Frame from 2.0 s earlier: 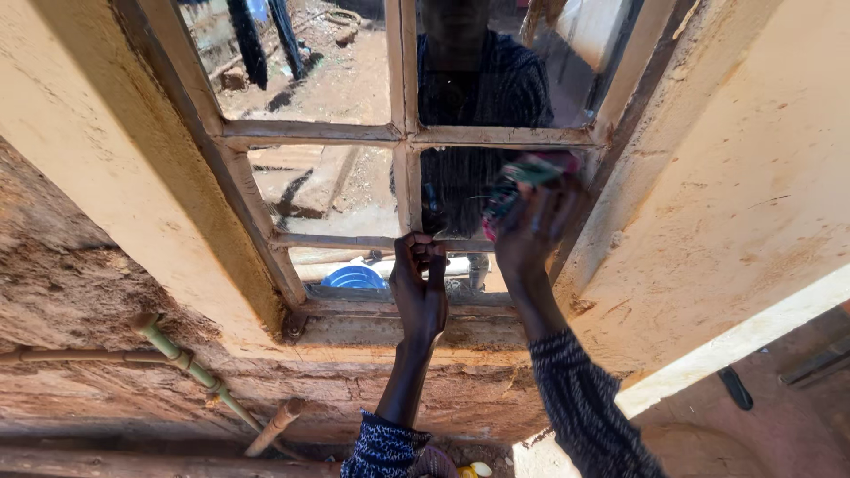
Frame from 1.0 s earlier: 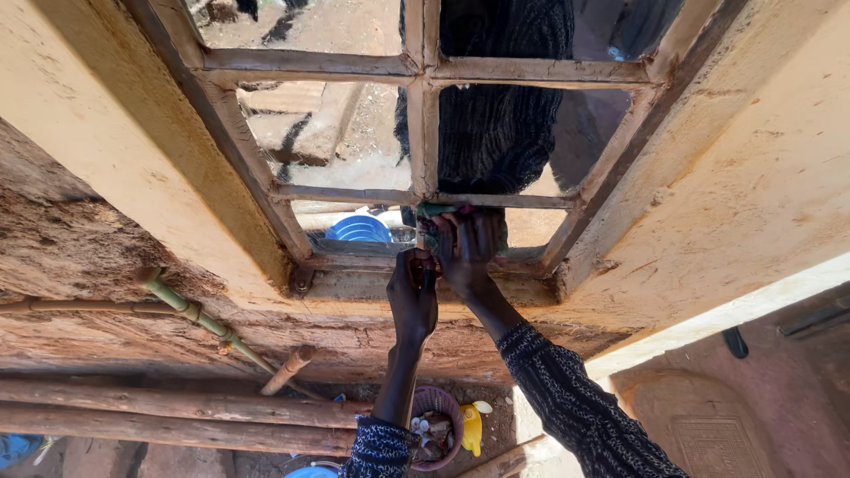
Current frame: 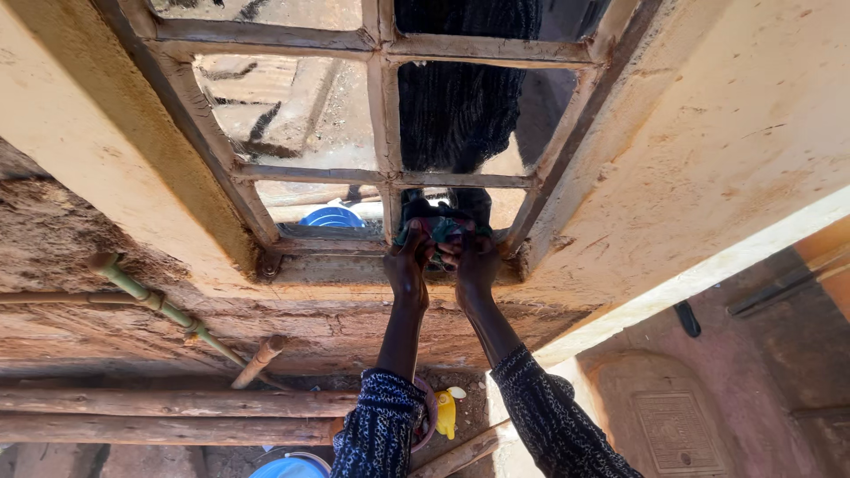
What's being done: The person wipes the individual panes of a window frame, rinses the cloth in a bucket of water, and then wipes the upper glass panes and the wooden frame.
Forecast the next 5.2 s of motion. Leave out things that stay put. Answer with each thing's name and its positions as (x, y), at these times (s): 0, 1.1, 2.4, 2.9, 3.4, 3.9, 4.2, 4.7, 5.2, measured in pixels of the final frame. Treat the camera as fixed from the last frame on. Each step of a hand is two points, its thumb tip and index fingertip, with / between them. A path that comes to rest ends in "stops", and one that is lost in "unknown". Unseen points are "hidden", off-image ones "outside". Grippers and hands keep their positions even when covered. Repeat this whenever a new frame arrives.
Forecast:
green and pink patterned cloth: (441, 235) (470, 216) (441, 243) (312, 192) (281, 199) (288, 193) (341, 205) (294, 236) (456, 81)
left hand: (414, 227)/(422, 233) (450, 211)/(440, 221) (415, 235)/(420, 246) (290, 210)/(282, 205) (265, 205)/(253, 201) (259, 190)/(250, 189) (313, 205)/(304, 197) (274, 236)/(270, 237) (384, 115)/(395, 77)
right hand: (470, 226)/(464, 237) (493, 207)/(501, 212) (459, 234)/(469, 239) (322, 205)/(335, 198) (299, 211)/(307, 201) (308, 200)/(316, 195) (342, 210)/(353, 203) (302, 235)/(314, 231) (390, 143)/(484, 56)

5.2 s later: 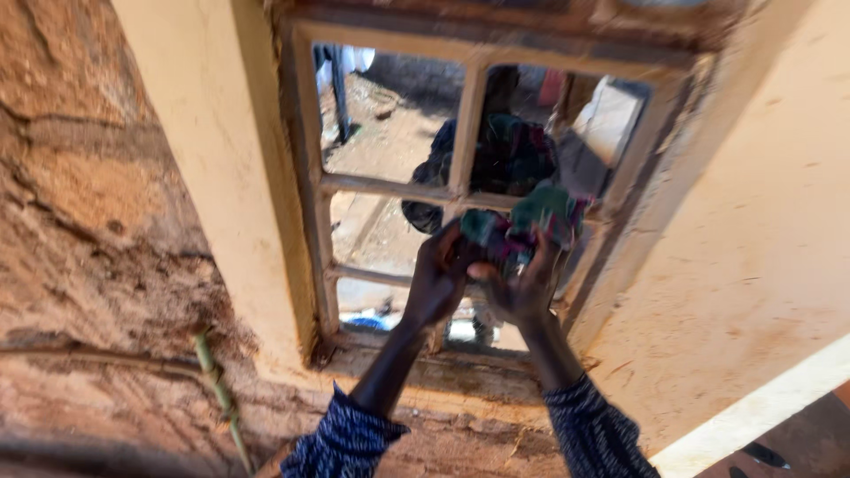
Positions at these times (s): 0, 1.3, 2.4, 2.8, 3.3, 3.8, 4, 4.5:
green and pink patterned cloth: (521, 226) outside outside outside outside outside outside outside
left hand: (473, 243)/(481, 221) outside outside outside outside outside outside outside
right hand: (476, 260)/(540, 214) outside outside outside outside outside outside outside

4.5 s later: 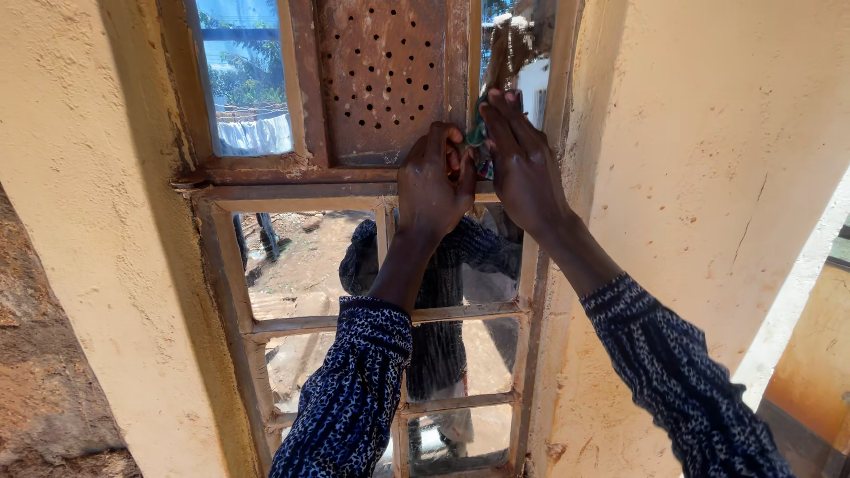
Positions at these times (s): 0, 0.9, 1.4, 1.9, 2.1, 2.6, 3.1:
green and pink patterned cloth: (479, 130) (481, 131) (498, 13) (492, 124) (499, 89) (500, 148) (502, 109)
right hand: (498, 137)/(485, 101) (480, 153)/(484, 122) (511, 19)/outside (493, 140)/(494, 111) (516, 99)/(503, 74) (519, 164)/(508, 136) (522, 87)/(544, 58)

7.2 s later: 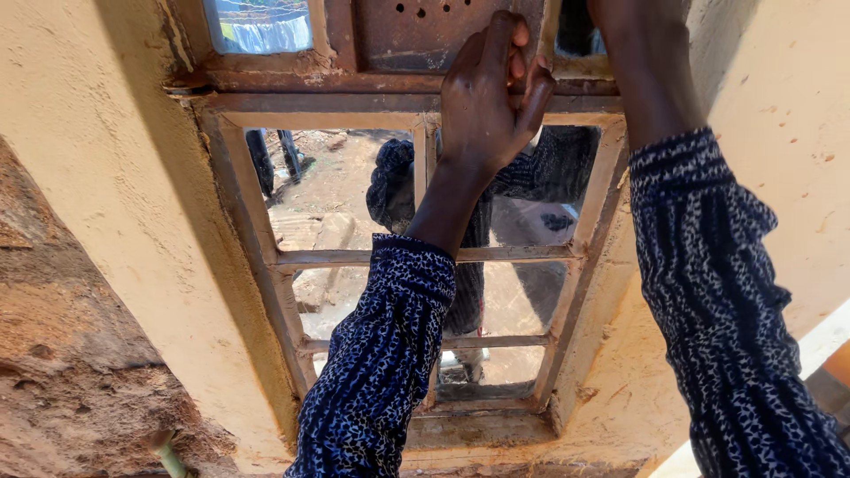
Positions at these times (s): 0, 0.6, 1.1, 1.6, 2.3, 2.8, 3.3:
green and pink patterned cloth: hidden hidden (588, 5) (457, 11) outside outside hidden
left hand: (540, 59)/(525, 43) (540, 56)/outside (526, 58)/(508, 31) (281, 95)/(240, 49) (276, 100)/(229, 60) (269, 101)/(223, 67) (258, 98)/(220, 68)

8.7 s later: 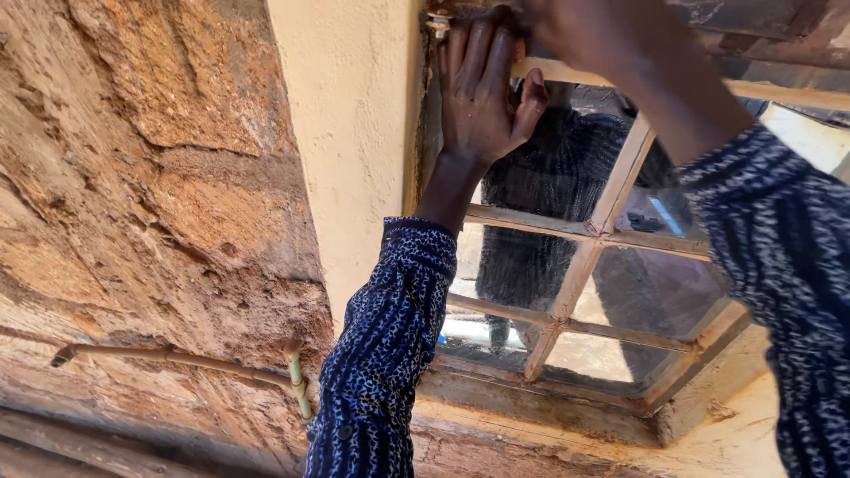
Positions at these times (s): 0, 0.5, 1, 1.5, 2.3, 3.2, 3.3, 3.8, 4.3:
green and pink patterned cloth: hidden (531, 128) (483, 169) (488, 190) (565, 96) (562, 145) (544, 113) (475, 134) (518, 184)
left hand: (538, 68)/(517, 31) (488, 139)/(493, 116) (425, 221)/(438, 209) (454, 241)/(448, 231) (508, 247)/(505, 215) (475, 261)/(475, 233) (478, 263)/(471, 237) (479, 276)/(467, 254) (472, 302)/(460, 276)
right hand: (535, 18)/(540, 6) (514, 156)/(513, 130) (471, 208)/(459, 185) (491, 235)/(473, 214) (540, 133)/(530, 117) (538, 178)/(534, 161) (531, 146)/(519, 120) (473, 170)/(455, 158) (530, 242)/(500, 224)

